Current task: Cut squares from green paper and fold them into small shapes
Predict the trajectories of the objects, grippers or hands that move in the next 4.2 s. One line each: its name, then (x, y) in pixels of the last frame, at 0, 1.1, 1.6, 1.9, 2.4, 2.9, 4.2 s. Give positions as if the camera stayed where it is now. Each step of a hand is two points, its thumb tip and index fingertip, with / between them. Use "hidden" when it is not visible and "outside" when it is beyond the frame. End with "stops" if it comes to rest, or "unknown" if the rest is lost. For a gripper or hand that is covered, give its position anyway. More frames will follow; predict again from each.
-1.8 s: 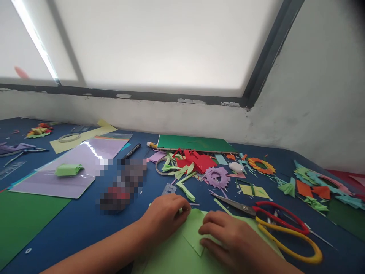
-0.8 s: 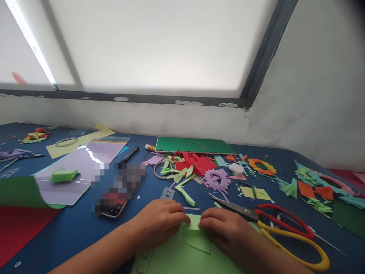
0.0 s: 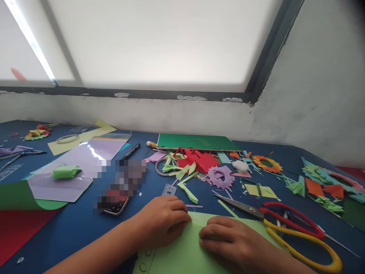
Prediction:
small light green paper square: (194, 228) (195, 228) (197, 231) (195, 233) (198, 230) (209, 233) (218, 243)
left hand: (186, 221)/(192, 225) (186, 223)/(195, 228) (191, 236)/(186, 237) (186, 234)/(191, 232) (189, 227)/(190, 226) (203, 233)/(204, 241) (214, 246)/(212, 249)
right hand: (209, 246)/(199, 249) (211, 250)/(199, 256) (209, 247)/(196, 242) (213, 264)/(198, 238) (202, 239)/(199, 224) (211, 239)/(209, 242) (230, 239)/(225, 244)

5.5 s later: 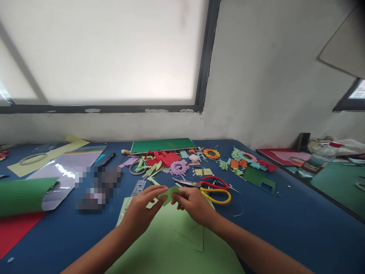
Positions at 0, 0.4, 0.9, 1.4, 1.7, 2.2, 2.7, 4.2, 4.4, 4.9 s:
small light green paper square: (169, 196) (167, 205) (175, 208) (167, 206) (164, 209) (163, 211) (162, 209) stops
left hand: (165, 199)/(168, 190) (167, 214)/(171, 193) (170, 209)/(170, 203) (168, 203)/(168, 205) (159, 206)/(154, 218) (156, 203)/(154, 206) (159, 207)/(161, 207) (157, 207)/(161, 206) stops
right hand: (173, 195)/(171, 206) (168, 204)/(173, 214) (172, 217)/(180, 218) (167, 213)/(178, 213) (164, 202)/(173, 206) (168, 202)/(170, 203) (169, 202)/(162, 204) stops

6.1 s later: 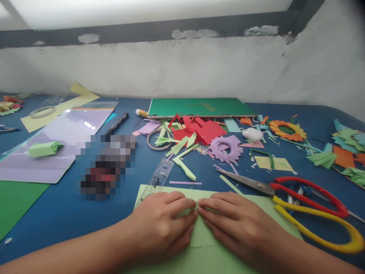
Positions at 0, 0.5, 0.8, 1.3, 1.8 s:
small light green paper square: (198, 223) (198, 223) (199, 223) (202, 232) (198, 224)
left hand: (194, 223)/(202, 216) (193, 223)/(201, 216) (194, 223)/(201, 216) (194, 234)/(195, 224) (196, 241)/(195, 227)
right hand: (211, 217)/(197, 214) (210, 218)/(197, 215) (210, 218)/(197, 215) (222, 241)/(205, 232) (201, 212)/(191, 199)

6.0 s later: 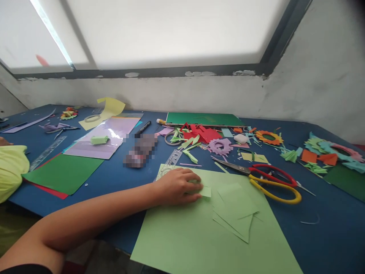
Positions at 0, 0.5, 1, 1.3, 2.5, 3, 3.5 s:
small light green paper square: (204, 193) (204, 192) (206, 190) (200, 185) (200, 177) stops
left hand: (201, 198)/(202, 190) (202, 198)/(202, 190) (204, 195)/(202, 189) (201, 196)/(198, 186) (199, 177)/(195, 186) (196, 172)/(195, 183) (195, 181)/(195, 185)

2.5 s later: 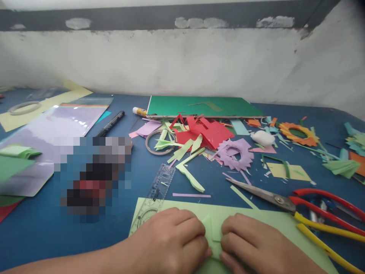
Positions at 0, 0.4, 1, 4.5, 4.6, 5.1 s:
left hand: (213, 248)/(203, 253) (209, 241)/(202, 244) (202, 241)/(202, 246) outside/(199, 260) outside/(198, 262) (190, 269)/(192, 266)

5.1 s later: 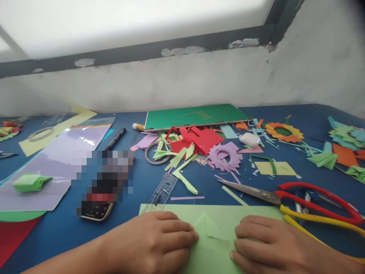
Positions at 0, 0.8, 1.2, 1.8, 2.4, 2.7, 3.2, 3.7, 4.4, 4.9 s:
left hand: (187, 261)/(190, 260) (201, 247)/(198, 240) (199, 236)/(197, 236) (194, 229)/(201, 239) (199, 234)/(192, 234) (197, 230)/(192, 234) (200, 230)/(203, 231) (196, 246)/(196, 243) (195, 237)/(203, 230) (202, 251)/(210, 247)
right hand: (243, 268)/(238, 272) (216, 252)/(216, 242) (218, 236)/(218, 248) (220, 230)/(221, 245) (218, 229)/(221, 246) (218, 229)/(222, 245) (217, 230)/(214, 237) (236, 245)/(211, 236) (233, 232)/(218, 236) (222, 237)/(214, 238)

